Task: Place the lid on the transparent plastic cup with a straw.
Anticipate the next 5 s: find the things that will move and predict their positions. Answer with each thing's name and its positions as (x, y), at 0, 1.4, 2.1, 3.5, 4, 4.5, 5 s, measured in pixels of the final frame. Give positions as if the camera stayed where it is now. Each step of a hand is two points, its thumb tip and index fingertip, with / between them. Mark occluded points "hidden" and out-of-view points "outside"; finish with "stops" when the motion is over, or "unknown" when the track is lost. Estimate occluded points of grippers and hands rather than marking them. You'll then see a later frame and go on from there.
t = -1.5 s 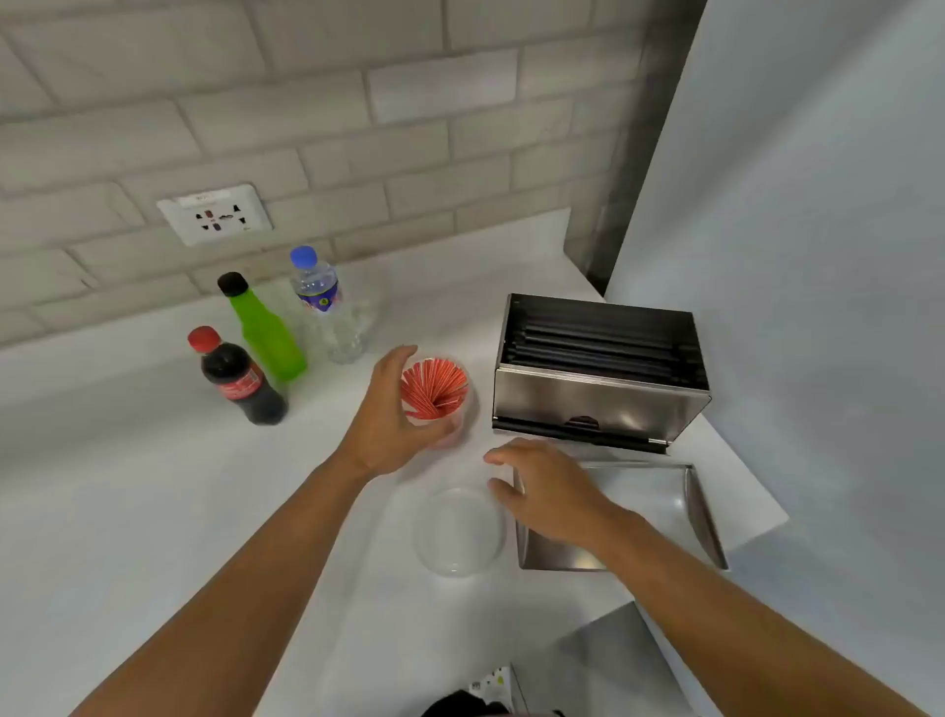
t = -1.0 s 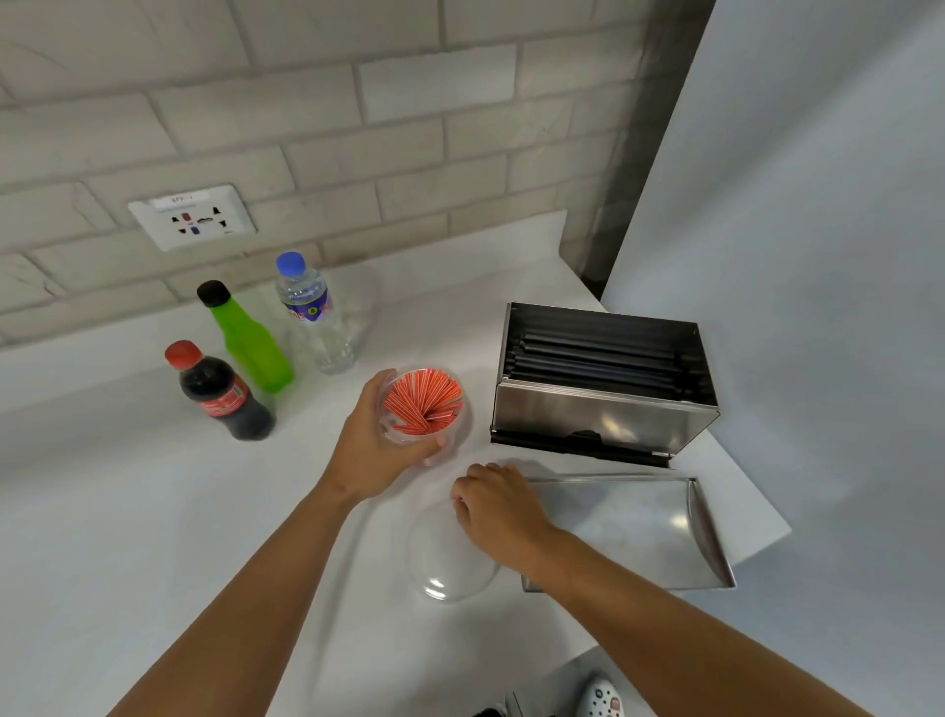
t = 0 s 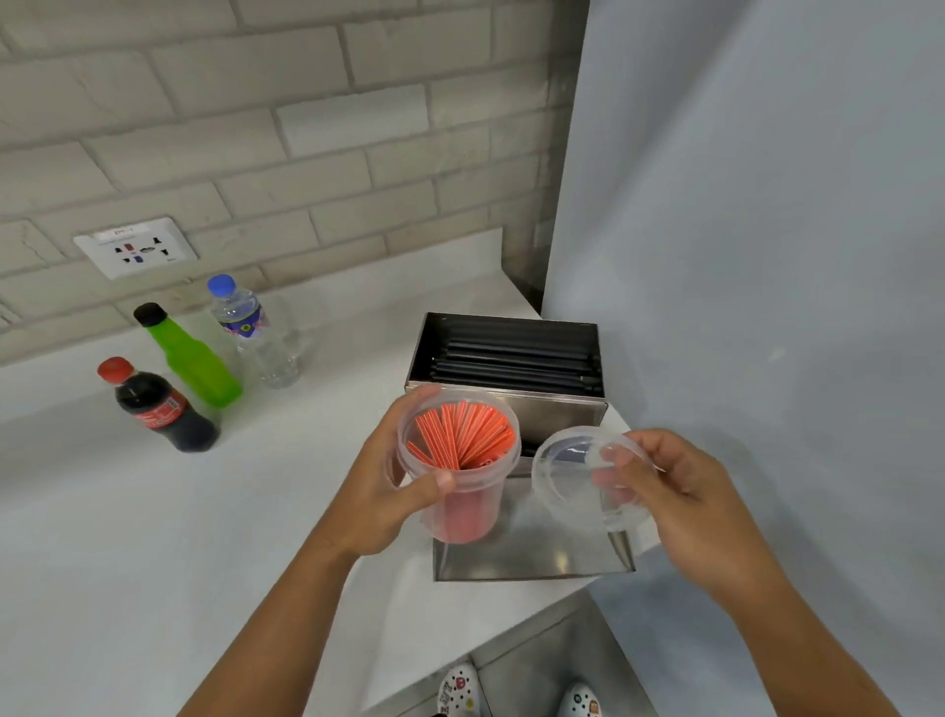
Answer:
clear plastic cup with red straws: (461, 466) (562, 490) (558, 487) (547, 437) (521, 454) (534, 438) (539, 450)
clear round plastic lid: (591, 478) (592, 422) (587, 414) (587, 393) (569, 411) (595, 401) (592, 412)
left hand: (466, 465)/(441, 391) (564, 413)/(558, 392) (505, 402)/(536, 373) (516, 411)/(531, 402) (485, 401)/(516, 408) (527, 424)/(508, 387) (500, 388)/(542, 405)
right hand: (616, 452)/(607, 455) (592, 459)/(578, 408) (607, 451)/(587, 416) (589, 418)/(583, 381) (548, 443)/(533, 350) (569, 398)/(560, 344) (569, 431)/(561, 348)

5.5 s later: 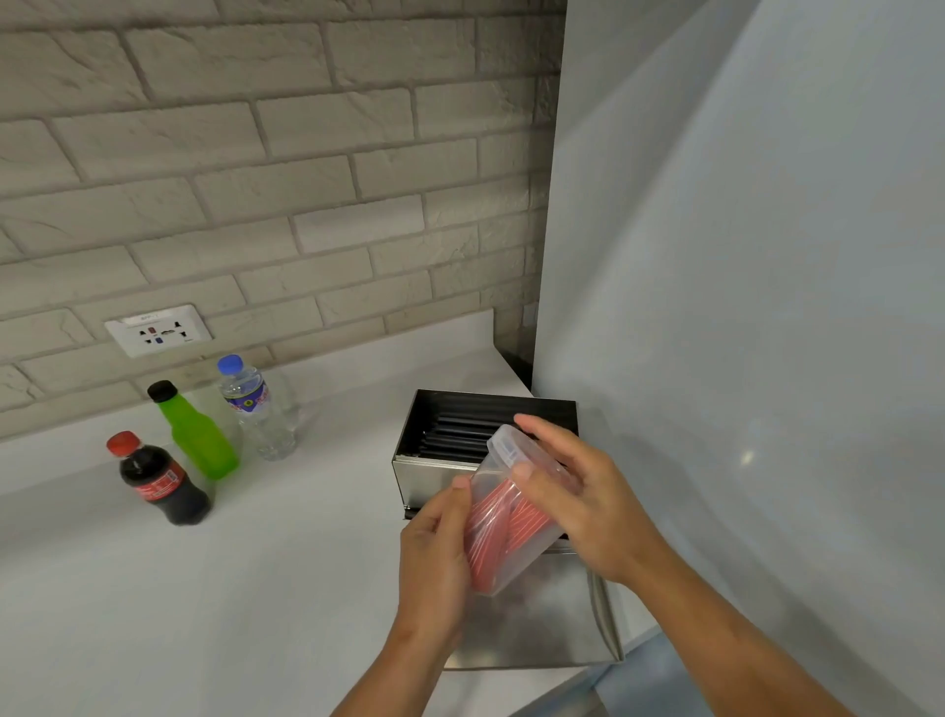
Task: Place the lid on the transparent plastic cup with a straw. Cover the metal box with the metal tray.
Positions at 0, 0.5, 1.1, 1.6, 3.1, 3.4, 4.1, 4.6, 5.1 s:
clear plastic cup with red straws: (511, 517) (515, 528) (519, 527) (507, 532) (275, 528) (265, 523) (300, 507) stops
clear round plastic lid: (534, 461) (524, 464) (516, 465) (508, 471) (307, 513) (298, 510) (289, 509) stops
rectangular metal tray: (520, 612) (520, 612) (520, 612) (520, 612) (520, 612) (520, 612) (520, 612) (517, 608) (521, 577)
left hand: (460, 471)/(501, 478) (459, 470)/(479, 439) (494, 460)/(489, 435) (450, 461)/(476, 431) (264, 518)/(279, 492) (256, 516)/(274, 494) (386, 523)/(392, 511) (455, 563)/(447, 563) (401, 521)/(431, 506)
right hand: (514, 469)/(511, 415) (538, 470)/(553, 423) (567, 463)/(548, 432) (561, 433)/(519, 433) (339, 513)/(340, 493) (324, 512)/(326, 500) (513, 526)/(507, 510) (591, 576)/(596, 563) (611, 607)/(610, 628)

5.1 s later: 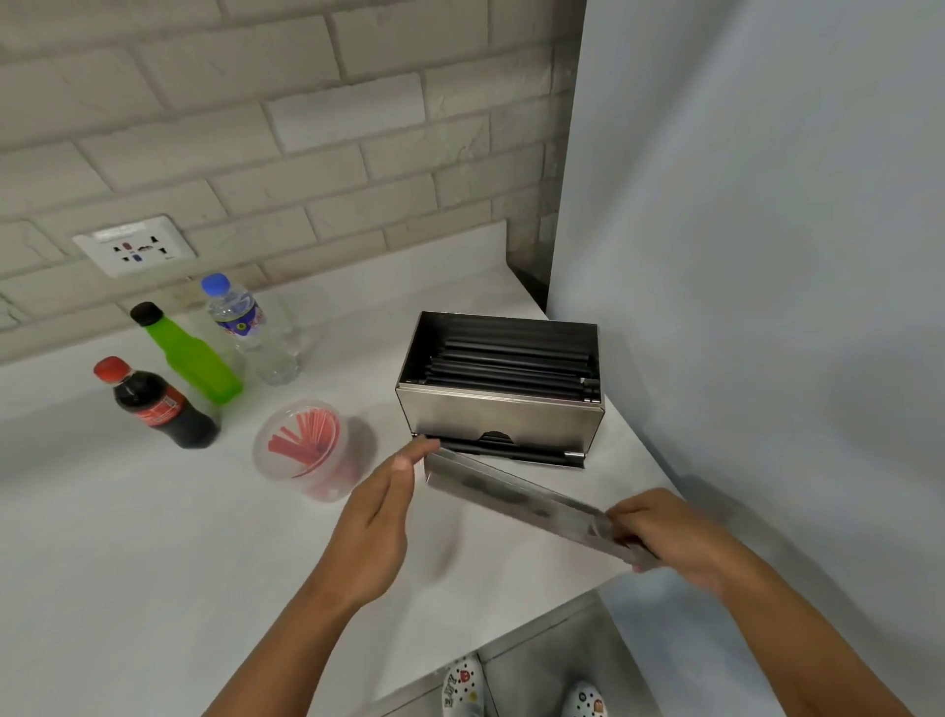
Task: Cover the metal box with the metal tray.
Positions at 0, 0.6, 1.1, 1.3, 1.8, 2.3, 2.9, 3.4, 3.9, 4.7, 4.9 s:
rectangular metal tray: (532, 507) (510, 401) (505, 340) (496, 329) (489, 340) (498, 341) (504, 348) (510, 355) (501, 357) stops
left hand: (405, 454)/(437, 438) (406, 402)/(396, 367) (414, 329)/(405, 364) (418, 317)/(406, 358) (415, 319)/(390, 367) (408, 334)/(407, 322) (422, 348)/(416, 330) (438, 368)/(449, 344) (522, 406)/(532, 364) (530, 406)/(551, 371) (530, 407)/(551, 371)
right hand: (624, 537)/(622, 557) (631, 424)/(592, 461) (603, 328)/(601, 319) (579, 302)/(577, 315) (552, 333)/(569, 362) (569, 338)/(585, 354) (563, 379)/(582, 327) (568, 412)/(577, 341) (577, 414)/(582, 345) (590, 416)/(582, 362) (590, 415)/(582, 366)

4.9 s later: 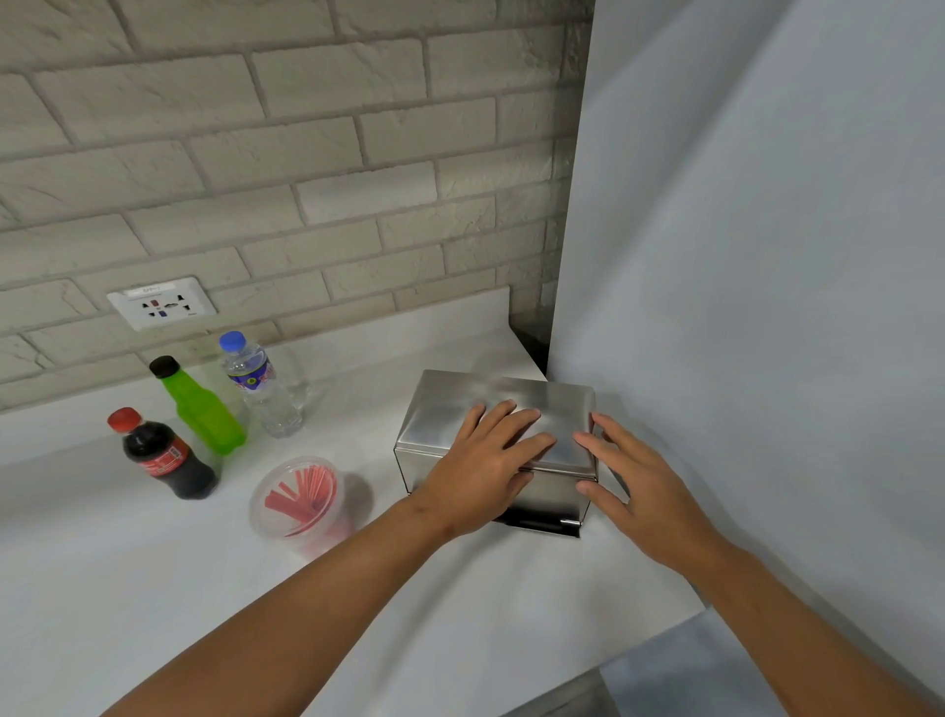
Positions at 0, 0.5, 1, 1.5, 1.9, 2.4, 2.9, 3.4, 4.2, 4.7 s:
rectangular metal tray: (496, 421) (496, 421) (500, 421) (497, 422) (502, 418) (502, 420) (499, 423) (498, 439) (484, 406) (473, 359)
metal straw dispenser box: (496, 464) (496, 464) (496, 464) (496, 464) (500, 464) (500, 466) (500, 468) (501, 481) (492, 446) (479, 395)
left hand: (524, 472)/(544, 437) (539, 469)/(544, 436) (511, 419)/(510, 397) (434, 416)/(442, 391) (408, 425)/(405, 401) (410, 424)/(404, 400) (411, 425)/(406, 403) (410, 461)/(399, 432) (442, 439)/(396, 401) (434, 380)/(395, 354)
right hand: (583, 483)/(574, 434) (581, 476)/(575, 435) (559, 423)/(569, 387) (526, 420)/(525, 395) (436, 406)/(432, 373) (429, 398)/(424, 371) (514, 429)/(532, 396) (562, 462)/(588, 412) (525, 421)/(565, 370) (506, 367)/(542, 327)

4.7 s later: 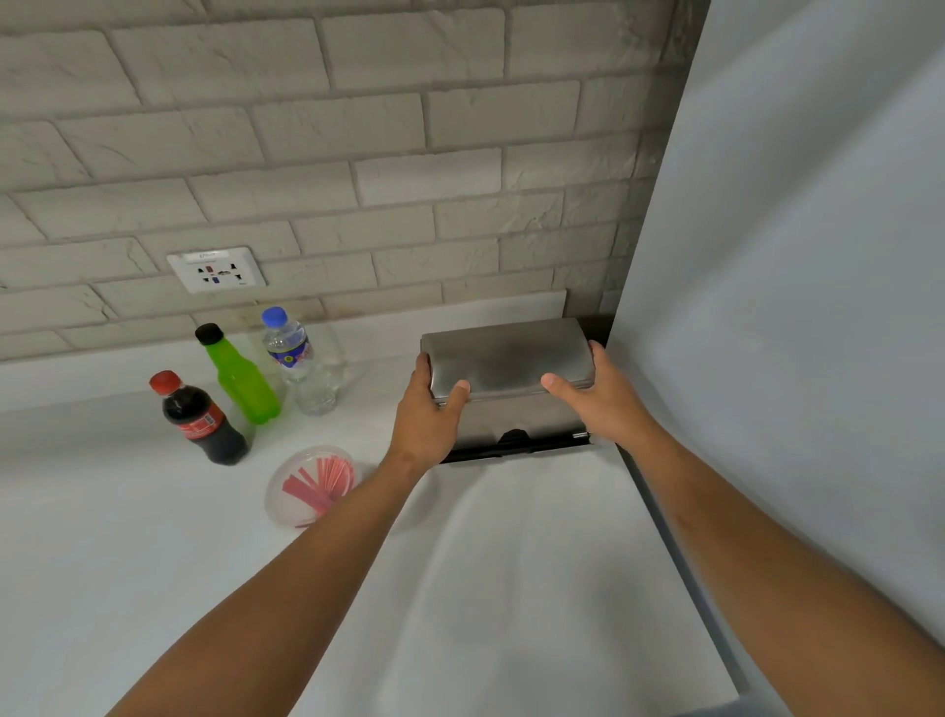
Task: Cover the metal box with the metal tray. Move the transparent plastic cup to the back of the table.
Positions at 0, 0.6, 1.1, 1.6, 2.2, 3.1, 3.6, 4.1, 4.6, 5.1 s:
clear plastic cup with red straws: (317, 492) (317, 492) (317, 492) (317, 492) (317, 492) (315, 469) (351, 408) (377, 361) (381, 353) (380, 351)
clear round plastic lid: (313, 486) (313, 486) (313, 486) (313, 486) (313, 486) (315, 457) (353, 392) (378, 343) (382, 334) (380, 334)
rectangular metal tray: (509, 358) (499, 303) stops
metal straw dispenser box: (511, 396) (502, 339) stops
left hand: (464, 376)/(429, 342) (463, 320)/(436, 298) (462, 307)/(437, 291) (436, 327)/(418, 307) (322, 432)/(331, 408) (295, 488)/(300, 434) (338, 418)/(329, 377) (360, 364)/(352, 335) (364, 355)/(356, 328) (362, 355)/(358, 326)
right hand: (543, 373)/(590, 333) (526, 311)/(561, 292) (524, 307)/(560, 284) (532, 326)/(569, 296) (386, 465)/(408, 415) (327, 495)/(334, 478) (360, 417)/(362, 410) (382, 368)/(385, 358) (385, 359)/(391, 346) (381, 359)/(383, 339)

